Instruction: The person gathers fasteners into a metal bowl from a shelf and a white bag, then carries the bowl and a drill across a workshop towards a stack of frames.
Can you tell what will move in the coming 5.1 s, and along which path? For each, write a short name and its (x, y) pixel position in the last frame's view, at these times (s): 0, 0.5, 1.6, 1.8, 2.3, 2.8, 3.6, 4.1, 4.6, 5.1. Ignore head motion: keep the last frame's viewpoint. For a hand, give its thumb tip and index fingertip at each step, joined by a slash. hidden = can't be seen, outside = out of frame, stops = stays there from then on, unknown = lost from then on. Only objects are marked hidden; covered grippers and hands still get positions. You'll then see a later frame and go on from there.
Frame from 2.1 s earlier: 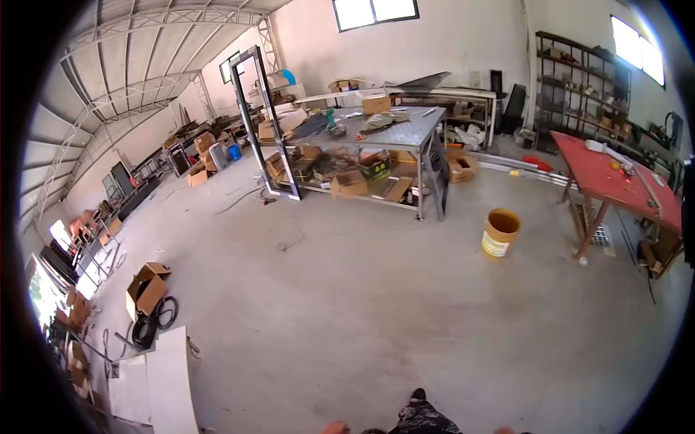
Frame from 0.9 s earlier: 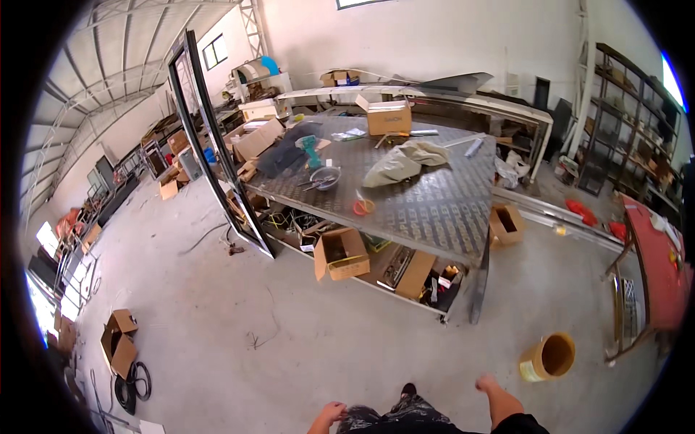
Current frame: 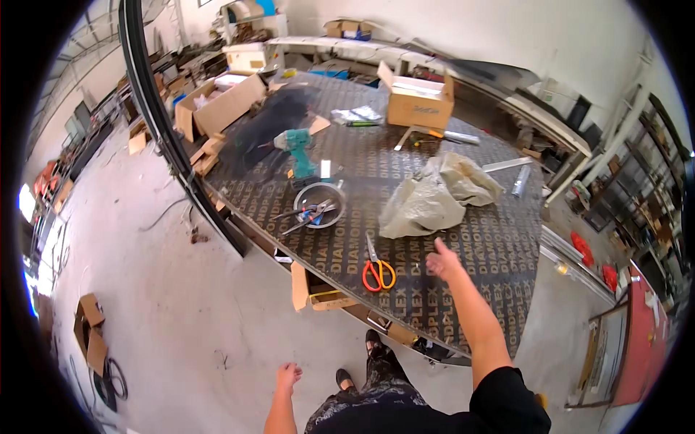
grey-green woven sack: (437, 195) (454, 118) (454, 195) (445, 204) (425, 210) (419, 186) (483, 139) (433, 190) (445, 186) (445, 186)
left hand: (294, 363)/(295, 363) (292, 364)/(295, 365) (367, 219)/(367, 216) (360, 232)/(358, 235) (351, 203)/(349, 205) (408, 175)/(408, 168) (357, 267)/(356, 268) (346, 288)/(345, 288) (346, 330)/(347, 332) (325, 338)/(326, 340)
right hand: (437, 239)/(431, 246) (466, 78)/(466, 76) (549, 173)/(538, 168) (527, 172)/(518, 172) (503, 191)/(501, 194) (442, 181)/(432, 149) (547, 29)/(558, 31) (467, 163)/(475, 146) (385, 235)/(384, 231) (399, 225)/(401, 216)

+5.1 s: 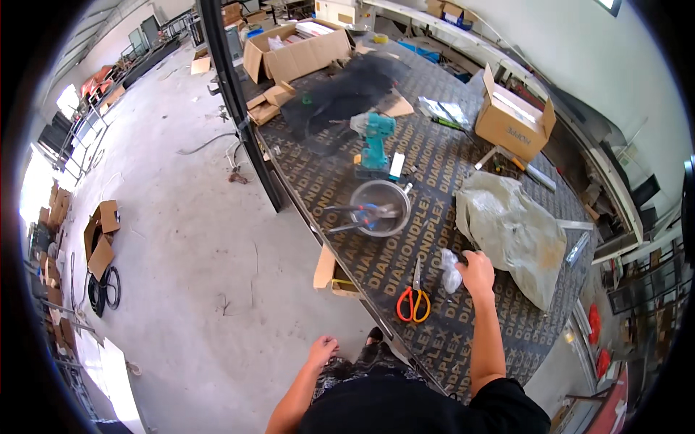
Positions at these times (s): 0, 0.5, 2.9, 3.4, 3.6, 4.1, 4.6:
tall dark window frame with printed tape: (230, 92) (230, 92) (230, 92) (230, 92) (230, 92) (230, 92) (256, 68)
left hand: (335, 338)/(335, 339) (270, 382)/(273, 381) (194, 338)/(195, 337) (168, 317)/(168, 317) (161, 261)/(160, 262) (179, 118)/(182, 120) (202, 41)/(208, 44)
right hand: (457, 263)/(463, 253) (288, 350)/(287, 337) (274, 325)/(276, 329) (228, 250)/(230, 252) (215, 208)/(218, 209) (235, 89)/(254, 81) (255, 81)/(271, 79)

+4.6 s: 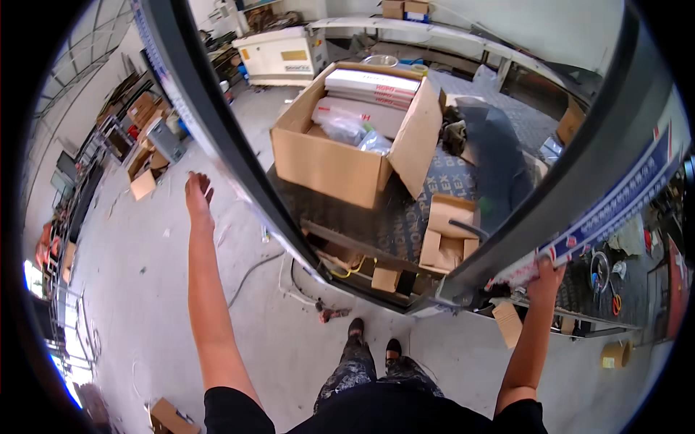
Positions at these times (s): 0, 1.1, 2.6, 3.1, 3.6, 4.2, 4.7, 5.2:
tall dark window frame with printed tape: (396, 195) (432, 261) (509, 228) (508, 238) (367, 267) stops
worn cardboard box with yellow strap: (339, 258) (339, 258) (339, 258) (339, 258) (339, 258) (326, 242) (346, 232) (345, 244)
left hand: (191, 172)/(202, 172) (224, 213)/(252, 214) (334, 179)/(348, 173) (356, 206)/(365, 210) (312, 358)/(313, 358) (291, 380)/(289, 380) (309, 381)/(305, 380) (304, 361)/(302, 361)
right hand: (543, 257)/(551, 240) (588, 335)/(588, 316) (654, 276)/(647, 258) (621, 304)/(615, 300) (365, 349)/(367, 346) (331, 248)/(332, 247) (329, 258)/(334, 249) (343, 270)/(346, 268)

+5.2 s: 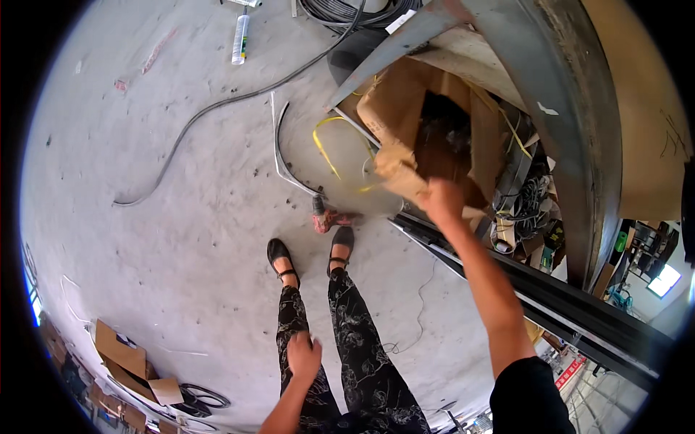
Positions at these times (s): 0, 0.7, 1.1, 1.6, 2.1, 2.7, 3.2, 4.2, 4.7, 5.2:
worn cardboard box with yellow strap: (434, 136) (384, 162) (381, 165) (282, 297) (300, 370) (445, 420) (477, 422) (576, 360) (580, 324) (589, 331)
left hand: (317, 339)/(310, 336) (353, 214)/(347, 207) (347, 215)/(342, 213) (203, 329)/(198, 316) (182, 329)/(178, 301) (462, 410)/(465, 396) (509, 400)/(510, 395) (592, 349)/(591, 347) (595, 321)/(598, 316) (584, 315)/(590, 307)
right hand: (422, 191)/(427, 189) (427, 141)/(439, 125) (414, 133)/(426, 137) (351, 303)/(355, 303) (372, 411)/(361, 404) outside outside (564, 382)/(561, 385) (577, 350)/(576, 350) (587, 358)/(589, 355)

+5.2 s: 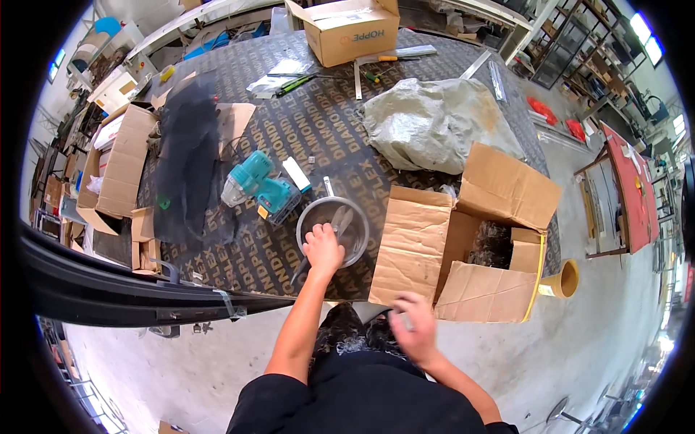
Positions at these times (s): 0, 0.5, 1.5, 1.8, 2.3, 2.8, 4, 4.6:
metal bowl: (333, 231) (339, 232) (565, 370) (583, 339) (624, 303) (627, 234) (624, 121) (606, 77)
pliers with blue and red handles: (320, 245) (283, 258) hidden hidden hidden hidden hidden hidden
left hand: (337, 245)/(326, 228) (292, 260)/(277, 245) (543, 274)/(550, 266) (557, 289)/(558, 286) (590, 258)/(588, 252) (574, 214)/(569, 211) (581, 108)/(577, 108) (554, 82)/(552, 83)
right hand: (395, 313)/(398, 302) (344, 256)/(342, 254) (540, 383)/(541, 377) (563, 353)/(562, 349) (609, 316)/(607, 317) (618, 248)/(616, 247) (623, 130)/(623, 131) (606, 83)/(606, 84)

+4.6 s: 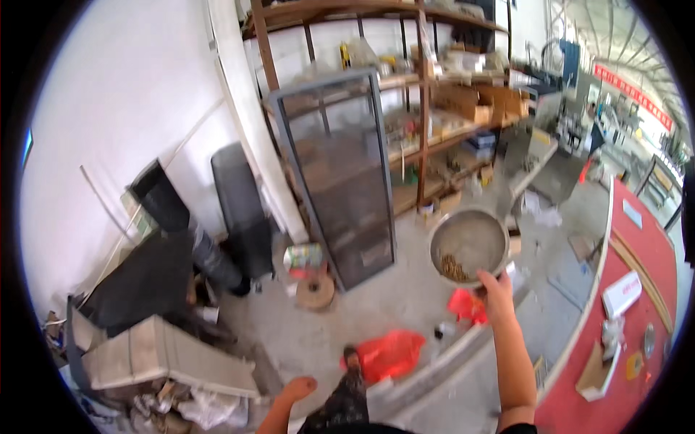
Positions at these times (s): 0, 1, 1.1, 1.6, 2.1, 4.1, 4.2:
metal bowl: (469, 247) (395, 45) (392, 41) (338, 55) (324, 57) (301, 169) (268, 226)
left hand: (317, 386)/(316, 384) (317, 195)/(316, 196) (319, 195)/(317, 196) (323, 78)/(322, 76) (313, 74)/(315, 73) (312, 230)/(309, 234) (293, 265)/(292, 271)
right hand: (480, 271)/(485, 261) (405, 51)/(407, 50) (400, 49)/(402, 46) (352, 56)/(351, 57) (333, 60)/(336, 58) (327, 173)/(320, 173) (291, 220)/(292, 221)

